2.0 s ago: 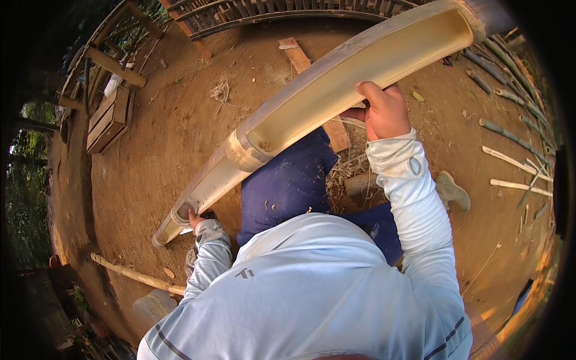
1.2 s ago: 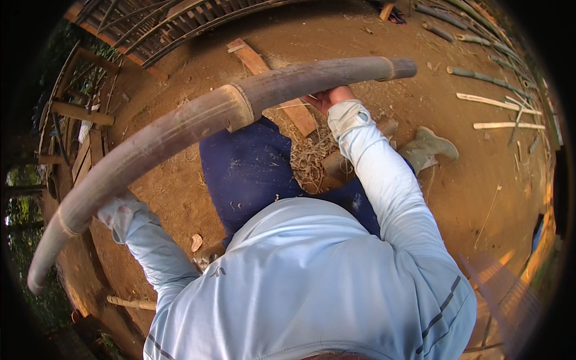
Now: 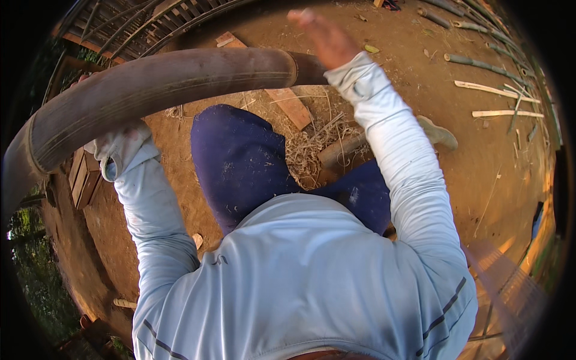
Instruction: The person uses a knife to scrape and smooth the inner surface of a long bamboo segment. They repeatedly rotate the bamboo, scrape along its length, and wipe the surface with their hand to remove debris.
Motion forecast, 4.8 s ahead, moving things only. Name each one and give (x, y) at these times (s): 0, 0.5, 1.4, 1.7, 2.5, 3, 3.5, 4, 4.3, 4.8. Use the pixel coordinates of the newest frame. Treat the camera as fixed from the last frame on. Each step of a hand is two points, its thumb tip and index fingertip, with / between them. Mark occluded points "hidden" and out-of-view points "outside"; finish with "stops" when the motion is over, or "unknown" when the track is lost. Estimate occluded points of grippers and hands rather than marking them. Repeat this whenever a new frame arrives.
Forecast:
long bamboo segment with cut openings: (261, 69) (261, 66) (244, 30) outside outside (412, 28) (329, 77) (310, 83) (300, 89) (293, 90)
knife: hidden hidden hidden hidden hidden (65, 103) (58, 185) (61, 240) (103, 218) (103, 216)
left hand: (86, 102)/(83, 82) (113, 111)/(80, 85) unknown
right hand: (309, 16)/(300, 14) (296, 33)/(287, 17) (291, 42)/(293, 27) (348, 6)/outside unknown

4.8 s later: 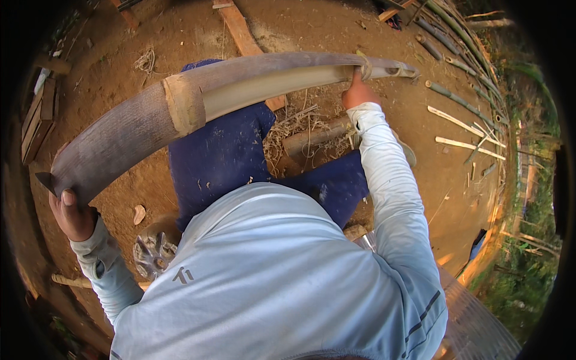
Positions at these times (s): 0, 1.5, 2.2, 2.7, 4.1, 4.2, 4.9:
long bamboo segment with cut openings: (301, 71) (285, 74) (284, 76) (288, 72) (318, 69) (321, 70) (313, 64)
knife: (47, 182) (50, 198) (55, 205) (49, 202) (40, 191) (39, 189) (36, 170)
left hand: (64, 192)/(66, 152) (78, 210)/(67, 152) (85, 216)/(67, 157) (78, 210)/(64, 152) (53, 202)/(57, 154) (53, 201)/(57, 154) (43, 176)/(54, 148)
right hand: (352, 88)/(355, 71) (364, 84)/(364, 84) (361, 87)/(363, 83) (350, 98)/(359, 76) (338, 98)/(345, 71) (334, 98)/(343, 72) (310, 88)/(333, 63)

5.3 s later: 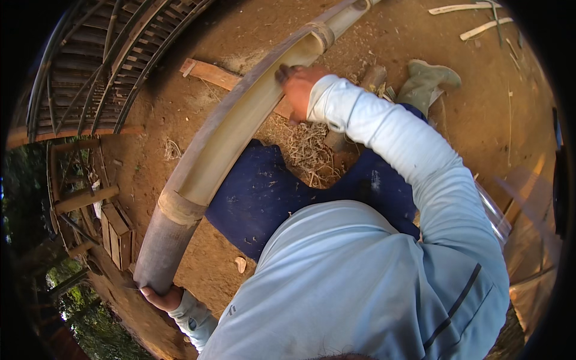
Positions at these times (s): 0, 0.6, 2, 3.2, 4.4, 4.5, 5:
long bamboo segment with cut openings: (266, 81) (271, 71) (273, 68) (261, 84) (263, 79) (259, 78) (269, 73)
knife: (134, 288) (131, 278) (140, 284) (138, 281) (129, 273) (130, 275) (135, 282)
right hand: (297, 120)/(282, 76) (289, 102)/(290, 58) (300, 108)/(295, 76) (266, 120)/(273, 81) (260, 81)/(283, 63) (238, 108)/(264, 80) (287, 69)/(300, 57)

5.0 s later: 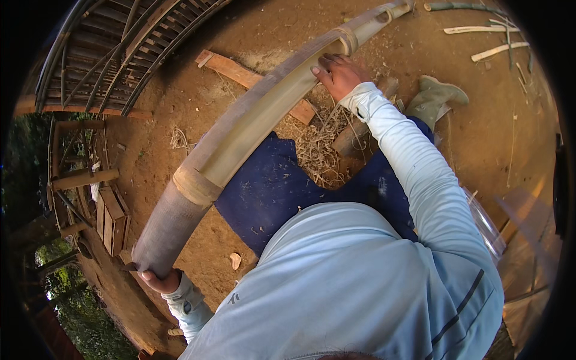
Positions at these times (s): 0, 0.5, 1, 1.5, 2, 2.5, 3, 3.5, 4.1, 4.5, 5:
long bamboo segment with cut openings: (292, 74) (285, 81) (276, 89) (268, 98) (266, 100) (267, 104) (266, 106) (265, 111) (272, 110) (263, 113) (264, 103)
knife: (130, 267) (133, 270) (136, 274) (132, 274) (130, 272) (133, 280) (130, 286) (129, 295) (136, 290) (141, 282) (133, 272)
left hand: (140, 273)/(135, 246) (145, 277)/(135, 245) (150, 280)/(138, 245) (147, 279)/(136, 246) (139, 279)/(136, 251) (146, 286)/(133, 250) (144, 284)/(134, 260) (135, 280)/(129, 264) (150, 273)/(136, 250) (152, 286)/(138, 246) (144, 279)/(138, 245)
right hand: (309, 73)/(320, 63) (286, 110)/(292, 93) (255, 162)/(262, 125) (250, 178)/(251, 134) (262, 171)/(248, 128) (254, 205)/(230, 177) (242, 208)/(215, 189) (238, 207)/(210, 183) (225, 217)/(220, 199) (244, 210)/(224, 191) (243, 198)/(218, 178)

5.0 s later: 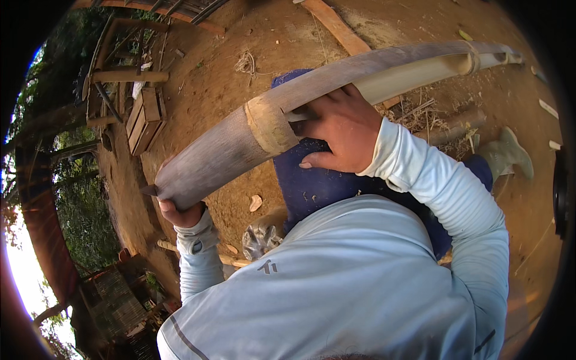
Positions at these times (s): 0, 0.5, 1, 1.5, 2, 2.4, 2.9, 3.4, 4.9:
long bamboo segment with cut openings: (378, 72) (383, 71) (382, 71) (387, 73) (384, 74) (386, 77) (395, 75) (398, 68) (385, 16)
knife: (149, 190) (149, 191) (149, 192) (154, 201) (153, 202) (154, 201) (153, 198) (151, 192) (119, 132)
left hand: (160, 203)/(165, 160) (159, 203)/(166, 159) (158, 204)/(165, 159) (168, 212)/(167, 160) (169, 212)/(167, 160) (169, 211)/(169, 158) (170, 209)/(167, 156) (169, 206)/(166, 160) (124, 117)/(130, 81)
right hand: (311, 159)/(293, 124) (314, 150)/(292, 110) (323, 150)/(317, 103) (323, 158)/(323, 117) (325, 160)/(321, 117) (383, 119)/(389, 86) (361, 132)/(378, 92) (453, 95)/(450, 92) unknown

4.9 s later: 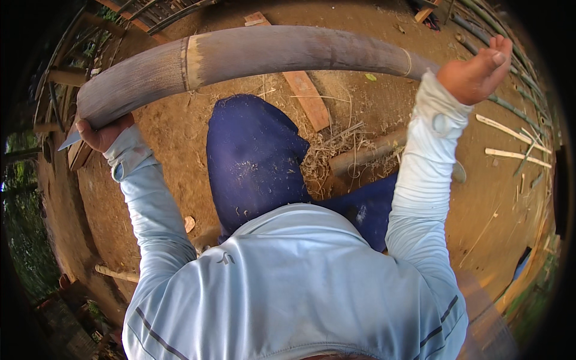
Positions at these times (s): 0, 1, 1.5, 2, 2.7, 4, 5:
long bamboo segment with cut openings: (324, 49) (309, 25) (316, 26) (333, 31) (339, 30) (320, 58) (345, 44)
knife: (71, 140) (80, 95) (72, 104) (71, 100) (108, 105) hidden (219, 97)
left hand: (79, 124)/(88, 88) (85, 74)/(92, 65) (77, 76)/(87, 66) (93, 77)/(82, 65) (74, 84)/(92, 79) (114, 156)/(109, 151) (219, 99)/(212, 93)
right hand: (453, 36)/(470, 27) (242, 222)/(221, 201) (227, 154)/(220, 123) (307, 144)/(313, 127) (338, 125)/(346, 120) (480, 66)/(456, 47) (399, 27)/(407, 35)

